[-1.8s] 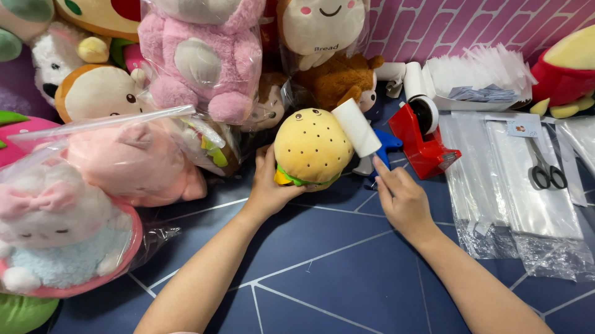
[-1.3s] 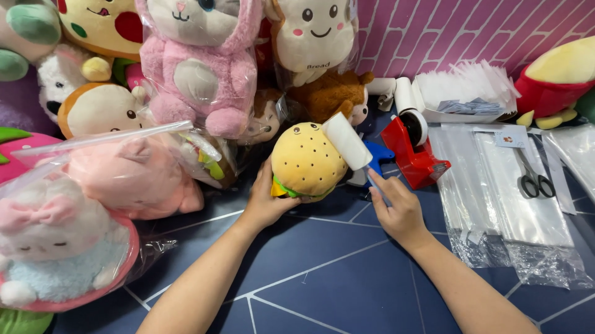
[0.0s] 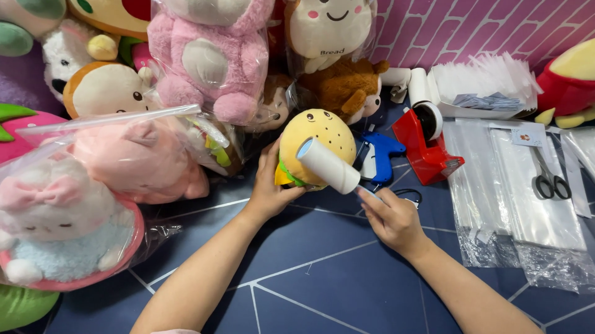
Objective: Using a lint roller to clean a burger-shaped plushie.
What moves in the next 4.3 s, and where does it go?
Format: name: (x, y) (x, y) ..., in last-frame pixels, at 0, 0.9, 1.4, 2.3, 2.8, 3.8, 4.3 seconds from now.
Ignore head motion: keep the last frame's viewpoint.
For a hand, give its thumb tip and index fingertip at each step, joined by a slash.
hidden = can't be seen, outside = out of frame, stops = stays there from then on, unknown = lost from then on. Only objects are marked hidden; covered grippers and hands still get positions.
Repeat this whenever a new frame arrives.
burger-shaped plushie: (316, 148) (317, 159) (313, 156) (321, 165) (319, 166) (305, 166) (300, 152)
white lint roller with blue handle: (337, 172) (366, 152) (341, 176) (370, 140) (358, 153) (382, 139) (365, 166)
left hand: (311, 189)/(283, 136) (299, 179)/(292, 143) (292, 183)/(303, 152) (305, 184)/(310, 167) (306, 185)/(310, 166) (253, 154)/(283, 153) (250, 146)/(285, 149)
right hand: (365, 202)/(358, 185) (383, 190)/(383, 172) (368, 204)/(363, 189) (392, 173)/(391, 157) (382, 179)/(381, 163) (395, 178)/(401, 160) (373, 196)/(378, 193)

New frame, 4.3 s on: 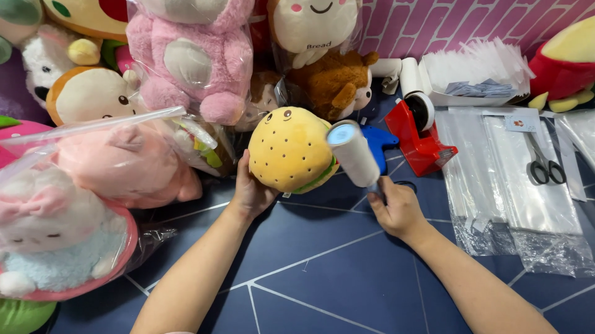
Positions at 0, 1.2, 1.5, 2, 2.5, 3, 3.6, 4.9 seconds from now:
burger-shaped plushie: (292, 150) (304, 149) (307, 154) (297, 143) (312, 160) (313, 150) (313, 144) (314, 144)
white lint roller with blue handle: (358, 161) (378, 132) (371, 146) (375, 144) (380, 141) (367, 147) (346, 150) (332, 168)
left hand: (240, 147)/(276, 148) (268, 156)/(266, 141) (277, 167)/(260, 137) (306, 182)/(265, 131) (291, 172)/(269, 148) (295, 175)/(287, 157) (304, 178)/(300, 151) (302, 179)/(309, 173)
right hand: (367, 191)/(372, 188) (392, 164)/(387, 179) (372, 181)/(376, 198) (376, 177)/(379, 208) (382, 177)/(366, 190) (373, 183)/(361, 190) (365, 180)/(369, 169) (369, 189)/(368, 173)

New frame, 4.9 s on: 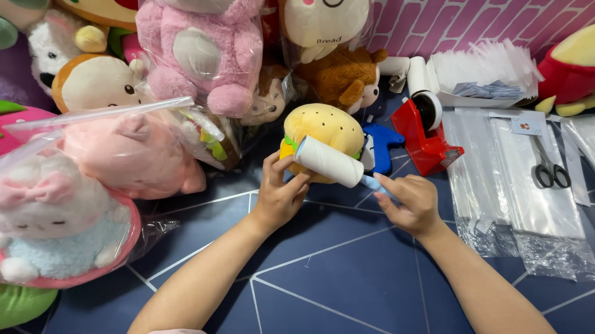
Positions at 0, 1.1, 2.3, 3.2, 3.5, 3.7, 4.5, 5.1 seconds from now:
burger-shaped plushie: (322, 141) (321, 149) (309, 144) (301, 151) (305, 150) (306, 155) (309, 163) (307, 162)
white lint roller with blue handle: (339, 166) (368, 146) (359, 161) (347, 158) (360, 153) (365, 138) (361, 137) (360, 159)
left hand: (308, 176)/(315, 170) (319, 190)/(322, 187) (317, 184)/(272, 133) (317, 183)/(295, 150) (317, 186)/(299, 153) (317, 188)/(299, 159) (308, 189)/(289, 170) (317, 193)/(284, 156)
right hand: (376, 188)/(375, 172) (396, 178)/(395, 162) (389, 187)/(385, 177) (375, 183)/(383, 171) (383, 179)/(388, 169) (388, 170)/(394, 163) (388, 170)/(390, 167) (388, 177)/(393, 181)

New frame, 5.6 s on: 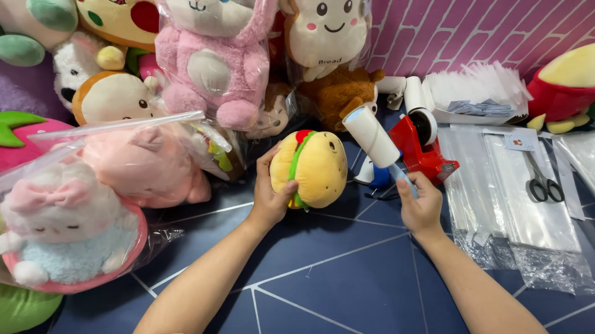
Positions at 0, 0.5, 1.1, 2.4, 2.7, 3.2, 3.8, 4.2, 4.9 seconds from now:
burger-shaped plushie: (310, 169) (313, 165) (310, 159) (312, 156) (313, 161) (315, 160) (313, 162) (317, 163) (312, 161)
white lint roller with blue handle: (377, 145) (370, 145) (351, 162) (355, 150) (359, 159) (372, 136) (350, 153) (363, 157) (366, 142)
left hand: (301, 183)/(281, 148) (275, 165)/(285, 143) (275, 166)/(271, 136) (312, 177)/(275, 132) (314, 180)/(280, 133) (314, 180)/(282, 134) (315, 180)/(281, 135) (317, 187)/(281, 135) (314, 185)/(279, 135)
right hand: (400, 174)/(396, 187) (393, 172)/(396, 194) (377, 186)/(392, 199) (374, 189)/(378, 178) (377, 193)/(382, 182) (388, 175)/(393, 170) (372, 189)/(376, 179) (382, 187)/(388, 174) (384, 179)/(381, 160)

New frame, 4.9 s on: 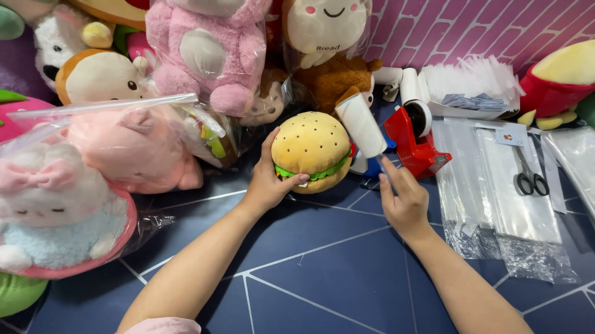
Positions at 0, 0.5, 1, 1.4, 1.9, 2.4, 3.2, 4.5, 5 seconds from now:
white lint roller with blue handle: (366, 135) (368, 134) (358, 141) (327, 173) (362, 147) (363, 140) (374, 134) (339, 165) (354, 162)
left hand: (312, 176)/(278, 124) (309, 169)/(277, 126) (300, 162)/(275, 125) (300, 166)/(269, 133) (302, 165)/(269, 140) (313, 175)/(288, 142) (310, 175)/(288, 143) (318, 182)/(315, 165) (323, 185)/(327, 170)
right hand: (383, 172)/(381, 153) (384, 170)/(381, 152) (374, 176)/(370, 158) (359, 195)/(348, 182) (379, 182)/(377, 164) (381, 176)/(377, 156) (389, 172)/(387, 152) (369, 190)/(362, 174) (379, 188)/(377, 170)

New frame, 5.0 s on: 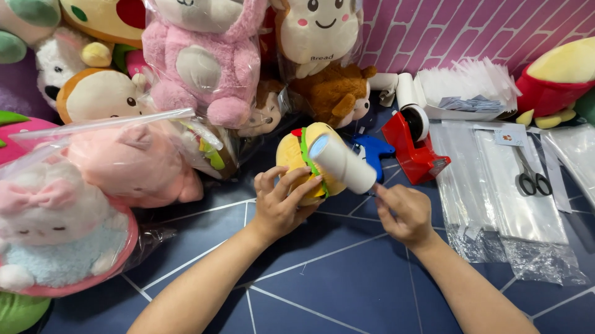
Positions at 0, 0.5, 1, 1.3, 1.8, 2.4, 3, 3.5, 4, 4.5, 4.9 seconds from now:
burger-shaped plushie: (311, 162) (312, 164) (301, 145) (301, 145) (304, 145) (313, 150) (314, 148) (309, 154) (317, 163) (319, 164) (318, 158)
white lint roller with blue handle: (350, 169) (360, 143) (357, 153) (361, 142) (361, 141) (327, 177) (360, 142) (336, 176) (360, 146) (345, 165) (377, 137)
left hand: (320, 193)/(323, 178) (320, 198)/(315, 176) (310, 188)/(275, 141) (308, 184)/(277, 142) (299, 178)/(265, 139) (283, 172)/(275, 139) (290, 169)/(280, 141) (314, 190)/(276, 137) (317, 199)/(291, 144) (313, 198)/(297, 144) (313, 193)/(287, 141)
right hand: (376, 194)/(373, 177) (383, 175)/(379, 158) (380, 183)/(377, 165) (382, 176)/(379, 157) (380, 177)/(375, 157) (360, 199)/(350, 185) (378, 179)/(373, 160) (364, 207)/(359, 191) (379, 184)/(374, 164) (373, 190)/(368, 175) (393, 173)/(396, 152)

